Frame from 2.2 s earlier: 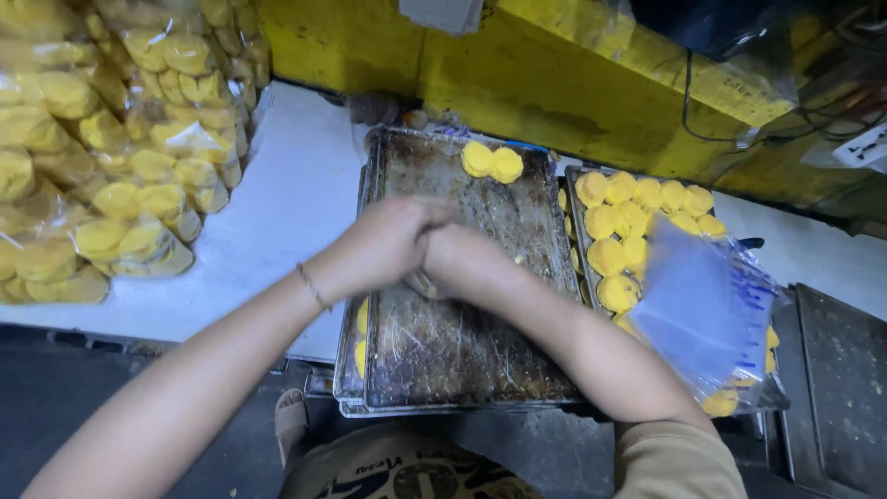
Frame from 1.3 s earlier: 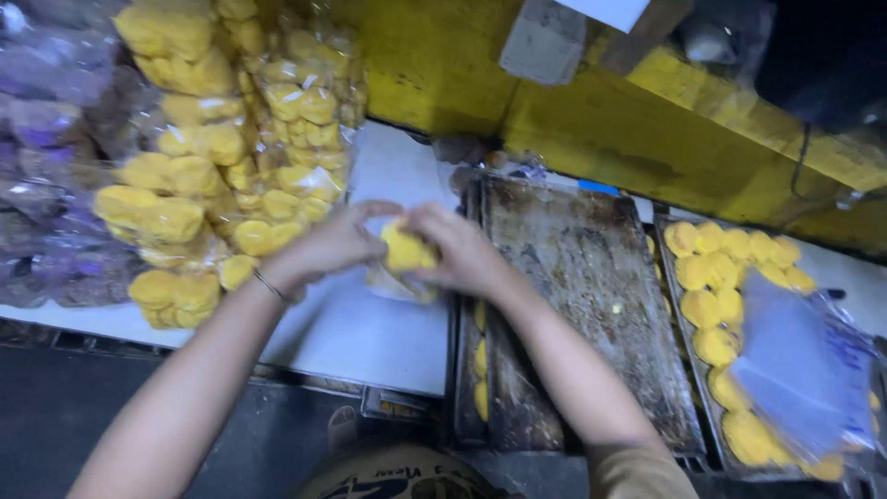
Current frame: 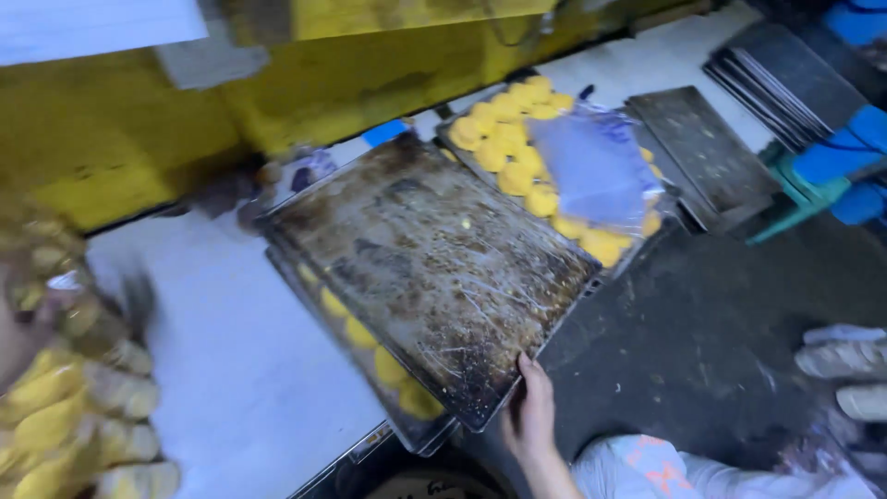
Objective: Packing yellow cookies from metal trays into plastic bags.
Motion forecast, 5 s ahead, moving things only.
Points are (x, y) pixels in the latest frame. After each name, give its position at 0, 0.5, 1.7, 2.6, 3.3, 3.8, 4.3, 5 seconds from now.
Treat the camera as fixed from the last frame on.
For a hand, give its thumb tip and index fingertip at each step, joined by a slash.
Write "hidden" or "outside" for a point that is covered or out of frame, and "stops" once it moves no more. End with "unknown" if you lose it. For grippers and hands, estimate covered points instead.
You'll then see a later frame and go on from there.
scratched metal baking tray: (430, 270) (642, 172) (702, 161) stops
clear plastic cookie bag: hidden hidden (541, 387) (359, 498) (442, 468) (461, 478) (418, 483) (381, 455)
bunch of yellow cookies: hidden hidden (501, 301) (501, 301) (480, 307) (473, 304) (446, 326) (402, 377)
round yellow cookie: hidden hidden (458, 399) (419, 389) (424, 410) (424, 410) (424, 410) hidden
left hand: (109, 286)/(84, 297) (596, 183)/(620, 172) (514, 378)/(529, 362) outside/(329, 487) (398, 487)/(404, 458) (416, 494)/(422, 468) outside/(388, 475) (383, 438)/(393, 382)
right hand: (514, 357)/(520, 347) (747, 253)/(762, 241) (528, 363)/(526, 358) (418, 396)/(407, 366) (507, 337)/(487, 318) (507, 338)/(487, 316) (450, 357)/(453, 311) (417, 427)/(378, 395)

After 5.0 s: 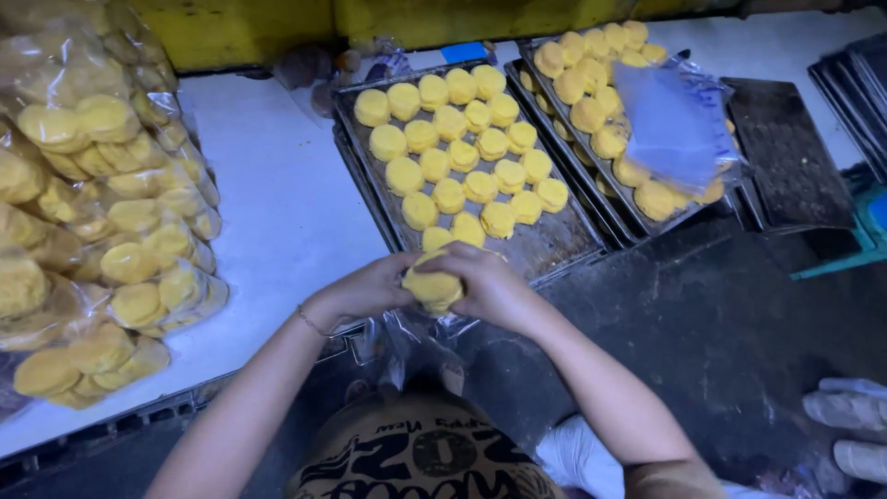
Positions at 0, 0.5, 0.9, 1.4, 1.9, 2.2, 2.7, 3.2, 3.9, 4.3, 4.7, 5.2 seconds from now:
clear plastic cookie bag: (416, 319) (382, 290) (391, 320) (394, 305) (249, 287) (160, 199) (109, 243) hidden hidden hidden hidden hidden
clear plastic cookie bag: hidden hidden hidden hidden hidden hidden (209, 305) (370, 302) (387, 341) (388, 322) (383, 306) (378, 296)
bunch of yellow cookies: (432, 284) (375, 290) (372, 321) (370, 291) (277, 281) (223, 214) hidden hidden hidden hidden hidden hidden
bunch of yellow cookies: (420, 211) (420, 211) (427, 214) (427, 210) (225, 284) (121, 187) hidden hidden hidden hidden hidden hidden
bunch of yellow cookies: hidden hidden hidden hidden hidden hidden (551, 195) (551, 195) (551, 199) (530, 203) (505, 211) (420, 265)
round yellow cookie: hidden (492, 271) (492, 271) (492, 271) (492, 271) (492, 271) (492, 271) (497, 265) (474, 279) (474, 279) (474, 279) hidden
left hand: (423, 301)/(440, 261) (436, 312)/(461, 260) (363, 325)/(374, 296) (367, 319)/(364, 275) (212, 289)/(234, 265) (87, 296)/(66, 274) (195, 293)/(196, 292) (321, 302)/(338, 290) (344, 355)/(358, 339) (344, 328)/(359, 318) (338, 299)/(361, 297) (350, 300)/(372, 277)
right hand: (452, 306)/(425, 266) (433, 299)/(417, 295) (412, 249)/(407, 211) (421, 224)/(415, 182) (267, 289)/(249, 268) (146, 160)/(156, 162) (211, 307)/(208, 292) (498, 275)/(499, 249) (546, 217)/(537, 185) (525, 225)/(525, 197) (499, 225)/(515, 187) (421, 300)/(409, 249)

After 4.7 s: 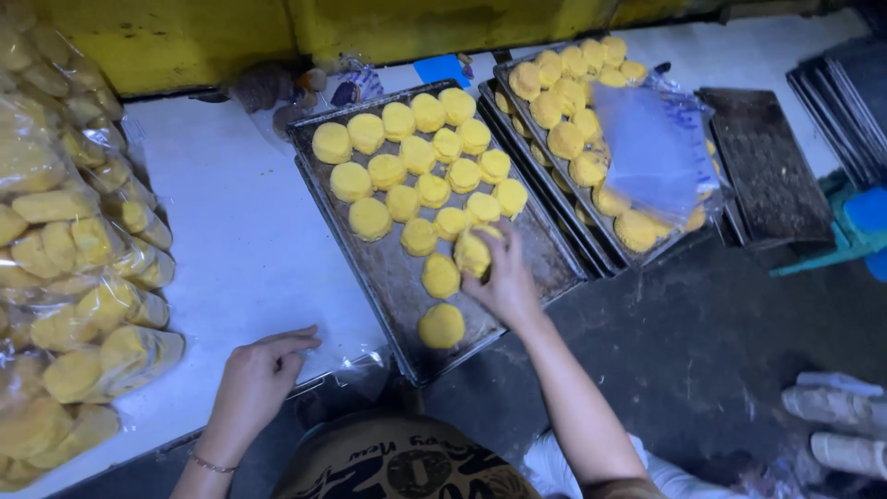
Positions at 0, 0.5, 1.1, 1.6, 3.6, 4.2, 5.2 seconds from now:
clear plastic cookie bag: (344, 358) (339, 346) (316, 360) (341, 373) hidden hidden hidden
clear plastic cookie bag: hidden hidden hidden hidden (643, 128) (488, 273) (303, 333)
bunch of yellow cookies: (473, 252) (381, 317) (307, 361) (339, 374) hidden hidden hidden
bunch of yellow cookies: hidden (407, 239) (403, 242) (398, 274) hidden hidden hidden
left hand: (294, 354)/(320, 348) (307, 353)/(332, 325) (274, 379)/(309, 319) (307, 392)/(315, 330) (248, 283)/(173, 231) (478, 301)/(490, 278) (247, 335)/(275, 321)
right hand: (467, 266)/(482, 226) (383, 353)/(369, 300) (373, 277)/(393, 244) (402, 298)/(385, 257) (622, 161)/(625, 155) (500, 296)/(516, 278) (362, 250)/(355, 219)

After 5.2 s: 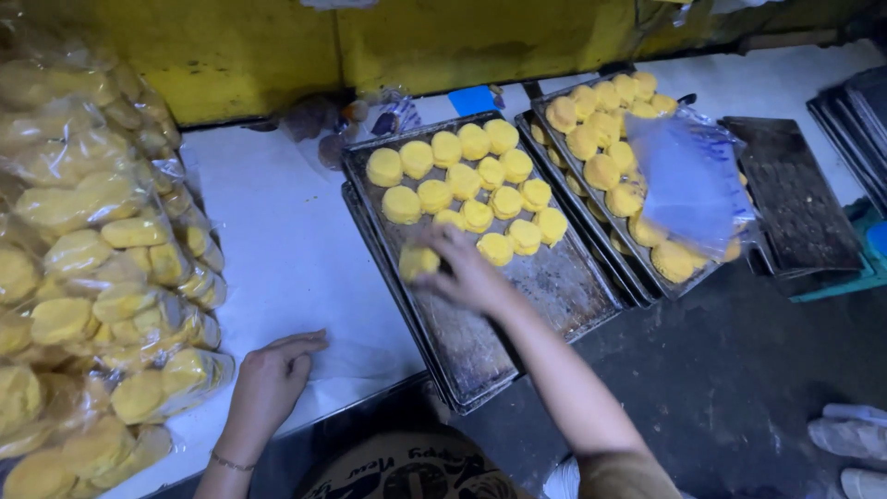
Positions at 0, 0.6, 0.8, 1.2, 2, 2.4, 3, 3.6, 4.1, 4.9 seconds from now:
clear plastic cookie bag: (353, 358) (385, 377) (396, 387) (403, 396) (347, 359) (316, 330) (333, 312) (211, 386) (132, 361) (132, 361)
clear plastic cookie bag: hidden hidden hidden hidden hidden hidden hidden hidden (188, 419) (365, 377)
bunch of yellow cookies: (550, 225) (554, 227) (523, 235) (492, 239) (346, 360) (312, 333) (339, 320) (223, 398) hidden hidden
bunch of yellow cookies: hidden hidden hidden hidden (415, 162) (393, 166) (335, 210) (169, 402) hidden hidden
round yellow cookie: (419, 261) (434, 297) (434, 297) (434, 297) hidden hidden hidden hidden hidden hidden
round yellow cookie: hidden hidden hidden hidden hidden hidden hidden (383, 213) (383, 213) (399, 199)
left hand: (302, 359)/(327, 345) (348, 367)/(367, 356) (361, 383)/(379, 369) (364, 406)/(384, 382) (310, 376)/(326, 316) (302, 353)/(310, 290) (317, 332)/(302, 276) (150, 456)/(156, 438) (186, 414)/(193, 402) (325, 370)/(341, 352)
right hand: (416, 279)/(409, 248) (546, 242)/(549, 221) (516, 251)/(516, 222) (480, 271)/(494, 225) (348, 339)/(329, 340) (406, 170)/(379, 156) (340, 234)/(347, 166) (189, 358)/(183, 354) (180, 407)/(172, 380) (395, 212)/(383, 184)

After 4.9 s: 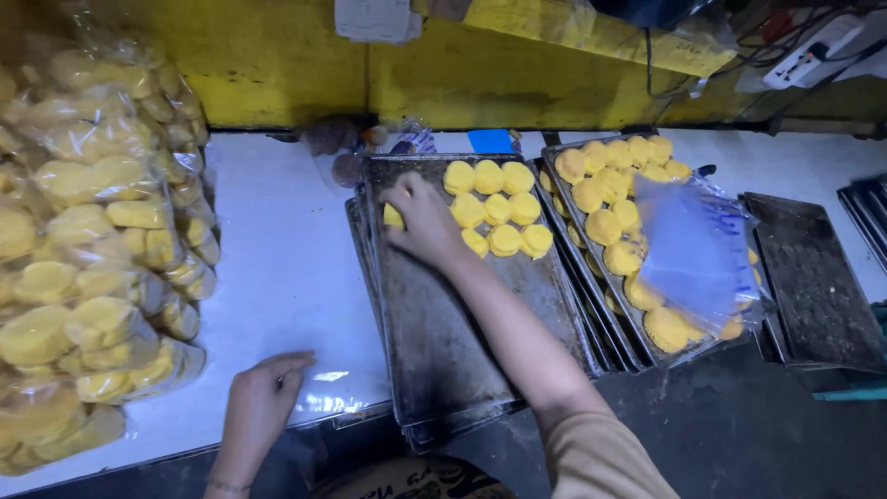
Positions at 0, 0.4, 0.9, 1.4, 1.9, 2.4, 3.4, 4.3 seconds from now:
clear plastic cookie bag: (333, 388) (334, 415) (346, 424) (325, 405) (320, 350) (325, 339) (196, 354) hidden
bunch of yellow cookies: (536, 241) (531, 241) (516, 218) (464, 261) (316, 346) (322, 340) (212, 362) hidden
bunch of yellow cookies: hidden hidden hidden (435, 221) (435, 221) (431, 229) (141, 361) hidden
round yellow cookie: (395, 215) (421, 309) (421, 309) (421, 309) hidden hidden hidden hidden
left hand: (294, 373)/(314, 358) (274, 426)/(293, 407) (294, 424)/(316, 408) (276, 401)/(310, 380) (303, 373)/(335, 324) (299, 348)/(328, 297) (100, 368)/(113, 344) (229, 359)/(243, 359)
right hand: (391, 228)/(383, 199) (513, 265)/(514, 239) (506, 234)/(516, 211) (452, 284)/(472, 241) (307, 361)/(305, 345) (417, 242)/(427, 200) (193, 314)/(193, 312) (288, 324)/(308, 339)

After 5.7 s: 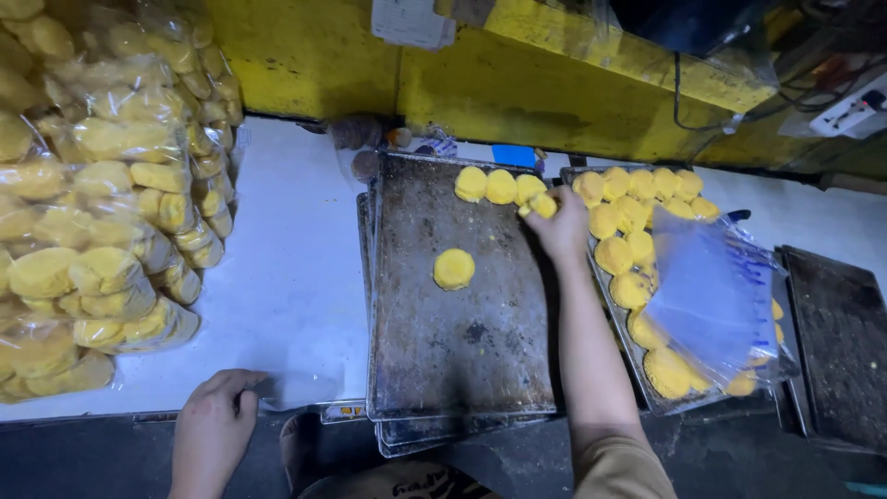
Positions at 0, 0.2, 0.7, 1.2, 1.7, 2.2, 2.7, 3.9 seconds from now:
clear plastic cookie bag: (305, 388) (298, 386) (281, 357) (302, 314) (325, 339) (288, 335) (262, 325) hidden
bunch of yellow cookies: (541, 205) (486, 167) (446, 251) (279, 305) (296, 330) (272, 329) hidden hidden
pair of yellow cookies: hidden hidden (511, 192) (511, 192) (511, 192) (503, 190) (254, 316) hidden
left hand: (241, 395)/(262, 380) (241, 390)/(263, 376) (236, 351)/(264, 342) (288, 316)/(322, 279) (277, 339)/(302, 326) (254, 362)/(272, 311) (222, 338)/(232, 279) (86, 223)/(89, 234)
right hand: (528, 214)/(544, 199) (481, 173)/(496, 159) (450, 271)/(475, 230) (322, 326)/(304, 313) (311, 355)/(308, 342) (527, 205)/(493, 190) (279, 345)/(263, 315) (455, 402)/(431, 419)

